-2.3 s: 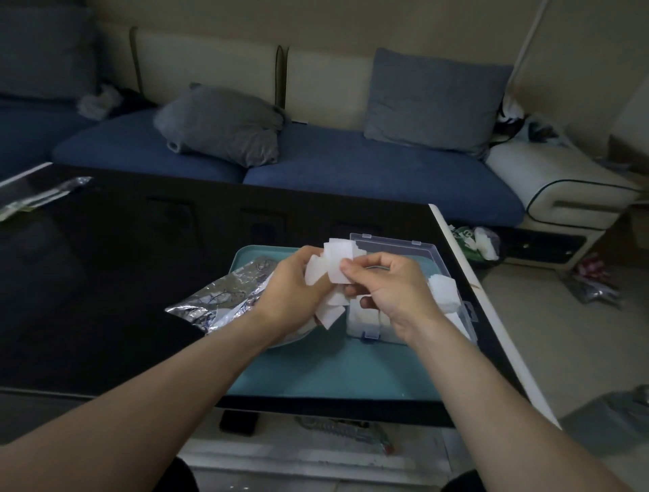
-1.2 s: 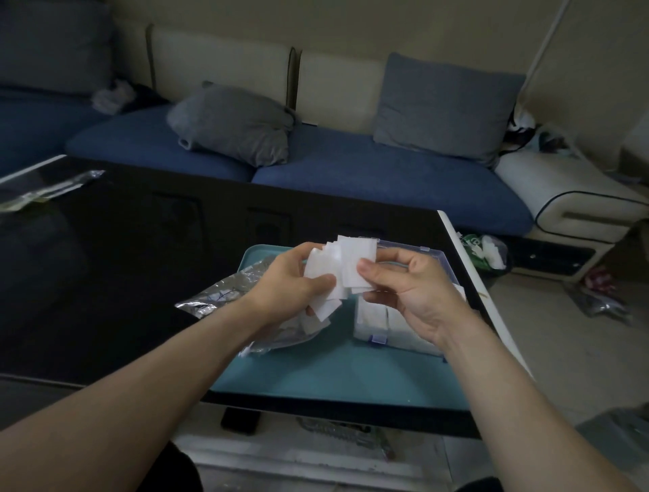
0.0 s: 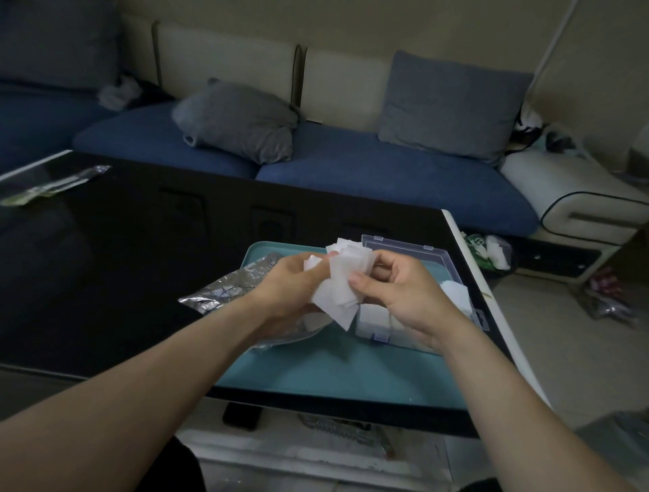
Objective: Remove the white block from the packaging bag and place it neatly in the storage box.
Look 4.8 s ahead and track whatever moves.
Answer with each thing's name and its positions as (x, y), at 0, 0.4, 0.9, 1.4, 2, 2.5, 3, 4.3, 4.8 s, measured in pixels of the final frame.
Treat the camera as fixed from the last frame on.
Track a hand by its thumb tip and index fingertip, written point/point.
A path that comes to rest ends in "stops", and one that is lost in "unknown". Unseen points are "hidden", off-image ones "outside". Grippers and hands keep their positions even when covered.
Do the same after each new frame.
thick stack of white pads: (341, 279) (349, 270) (344, 268) (334, 253) (348, 260) (346, 260) (369, 247) (327, 289) (335, 288)
left hand: (337, 258)/(342, 272) (344, 290)/(346, 272) (339, 292)/(343, 268) (324, 251)/(323, 250) (344, 306)/(349, 265) (337, 255)/(341, 264) (324, 243)/(347, 263) (355, 284)/(360, 285) (360, 278)/(368, 278)
right hand: (349, 279)/(347, 265) (363, 265)/(365, 258) (347, 291)/(352, 283) (369, 274)/(367, 267) (344, 264)/(352, 259) (351, 260)/(346, 260) (371, 246)/(366, 241) (301, 321)/(318, 250) (320, 316)/(330, 275)

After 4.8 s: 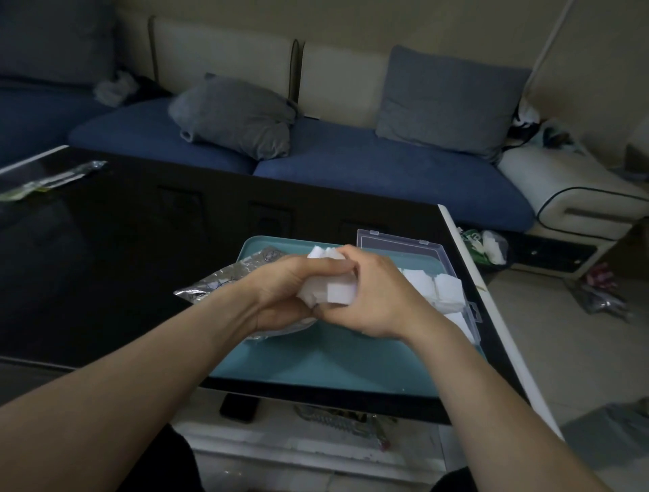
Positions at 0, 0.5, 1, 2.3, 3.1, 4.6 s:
thick stack of white pads: (329, 280) (331, 280) (329, 282) (334, 285) (331, 287) (351, 298)
left hand: (352, 269)/(361, 269) (355, 257)/(368, 263) (362, 274)/(374, 271) (343, 226)/(385, 272) (369, 268)/(374, 273) (354, 271)/(378, 288)
right hand: (313, 307)/(324, 267) (307, 319)/(325, 256) (300, 328)/(315, 250) (309, 329)/(325, 262) (313, 336)/(321, 238) (339, 329)/(338, 264)

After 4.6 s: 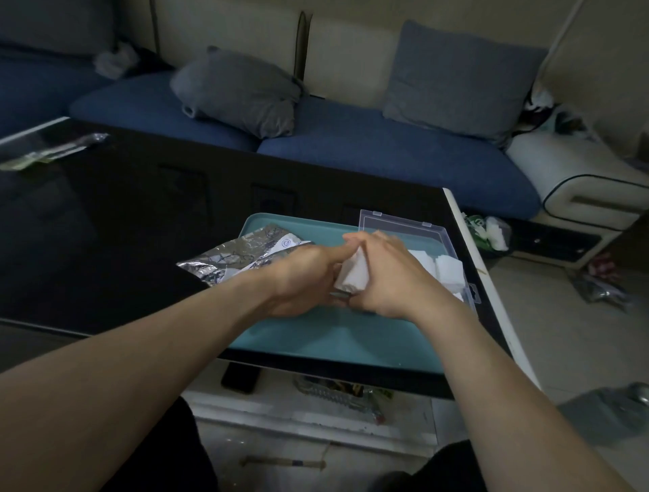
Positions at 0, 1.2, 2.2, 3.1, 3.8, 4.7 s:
silver foil packaging bag: (247, 260) (247, 260) (247, 260) (247, 260) (256, 267) (262, 264)
thick stack of white pads: (352, 272) (401, 291) (393, 286) (386, 287) (386, 287) hidden
left hand: (356, 246)/(378, 264) (392, 280)/(402, 273) (408, 311)/(405, 293) (325, 257)/(306, 226) (257, 241)/(252, 256) (276, 242)/(266, 242)
right hand: (339, 303)/(340, 240) (450, 276)/(453, 275) (415, 307)/(421, 287) (359, 249)/(357, 240) (260, 287)/(257, 276) (328, 239)/(324, 237)

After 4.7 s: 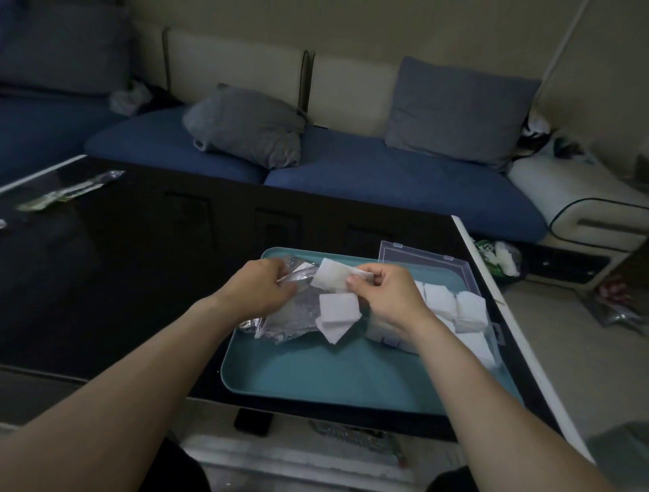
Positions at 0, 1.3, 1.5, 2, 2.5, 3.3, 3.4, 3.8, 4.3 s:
silver foil packaging bag: (287, 307) (271, 292) stops
small stack of white pads: (339, 277) (339, 292) (341, 292) (336, 295) (331, 285) (332, 290) (334, 292) (339, 295) (345, 300)
left hand: (297, 281)/(285, 281) (368, 277)/(382, 280) (371, 287)/(388, 287) (372, 307)/(373, 297) (360, 288)/(361, 271) (358, 290)/(357, 279) (363, 290)/(362, 282) (359, 302)/(373, 296) (351, 289)/(376, 307)
right hand: (348, 278)/(344, 275) (321, 329)/(330, 241) (319, 330)/(329, 241) (323, 334)/(327, 248) (311, 323)/(325, 248) (322, 326)/(325, 251) (315, 334)/(317, 255) (320, 343)/(326, 259) (356, 291)/(356, 280)

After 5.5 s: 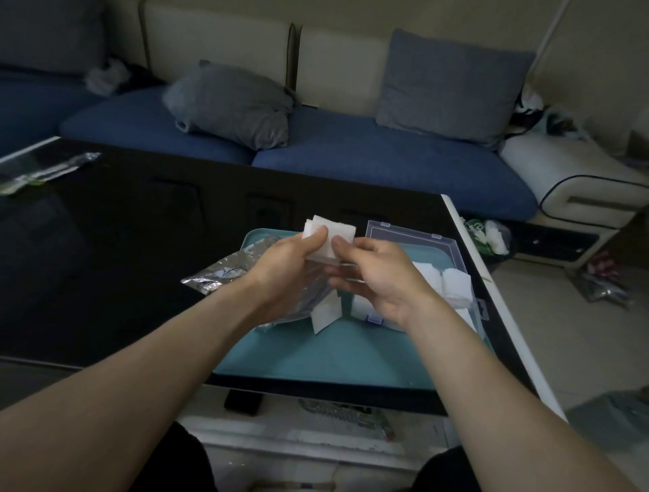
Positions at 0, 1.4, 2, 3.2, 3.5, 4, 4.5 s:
small stack of white pads: (329, 239) (300, 255) (335, 286) (427, 309) (429, 309) (431, 310) (425, 309)
loose white pad: (326, 312) (322, 243) hidden hidden hidden hidden hidden
left hand: (326, 233)/(352, 248) (310, 223)/(317, 235) (366, 264)/(341, 244) (435, 318)/(432, 307) (436, 319)/(433, 307) (439, 320)/(435, 306) (355, 258)/(347, 250)
right hand: (329, 240)/(328, 246) (328, 255)/(319, 254) (339, 299)/(343, 268) (467, 296)/(465, 297) (468, 292)/(459, 300) (460, 307)/(456, 306) (434, 288)/(422, 287)

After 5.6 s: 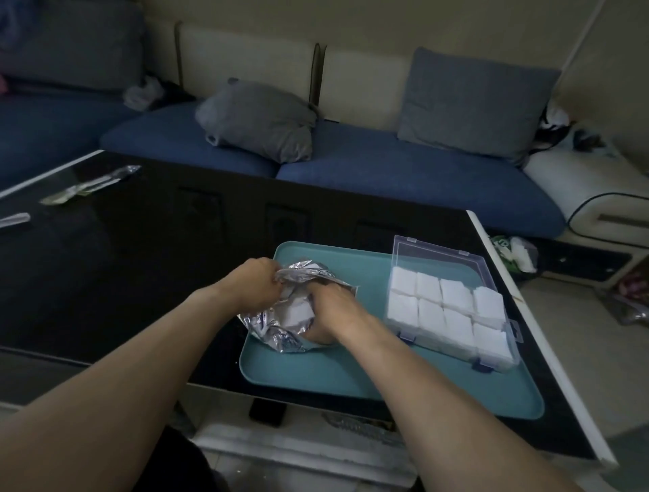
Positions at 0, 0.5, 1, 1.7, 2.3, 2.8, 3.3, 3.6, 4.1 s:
silver foil packaging bag: (287, 312) (287, 315) (291, 323) (283, 323) (286, 312) (303, 298) (297, 317) (300, 308) (307, 327)
crumpled bunch of white pads: (297, 310) (306, 321) (302, 328) (295, 324) (293, 316) (330, 283) (311, 309) (320, 283) (367, 273)
left hand: (283, 283)/(282, 288) (281, 282)/(276, 292) (289, 284)/(282, 295) (287, 286)/(281, 297) (272, 269)/(272, 275) (279, 261)/(280, 269) (297, 278)/(293, 290) (283, 269)/(279, 279) (360, 301)/(348, 232)
right hand: (295, 330)/(296, 293) (314, 323)/(298, 317) (295, 325)/(306, 331) (280, 329)/(301, 322) (298, 324)/(306, 327) (319, 297)/(330, 295) (304, 321)/(309, 302) (321, 289)/(332, 299) (369, 275)/(377, 278)

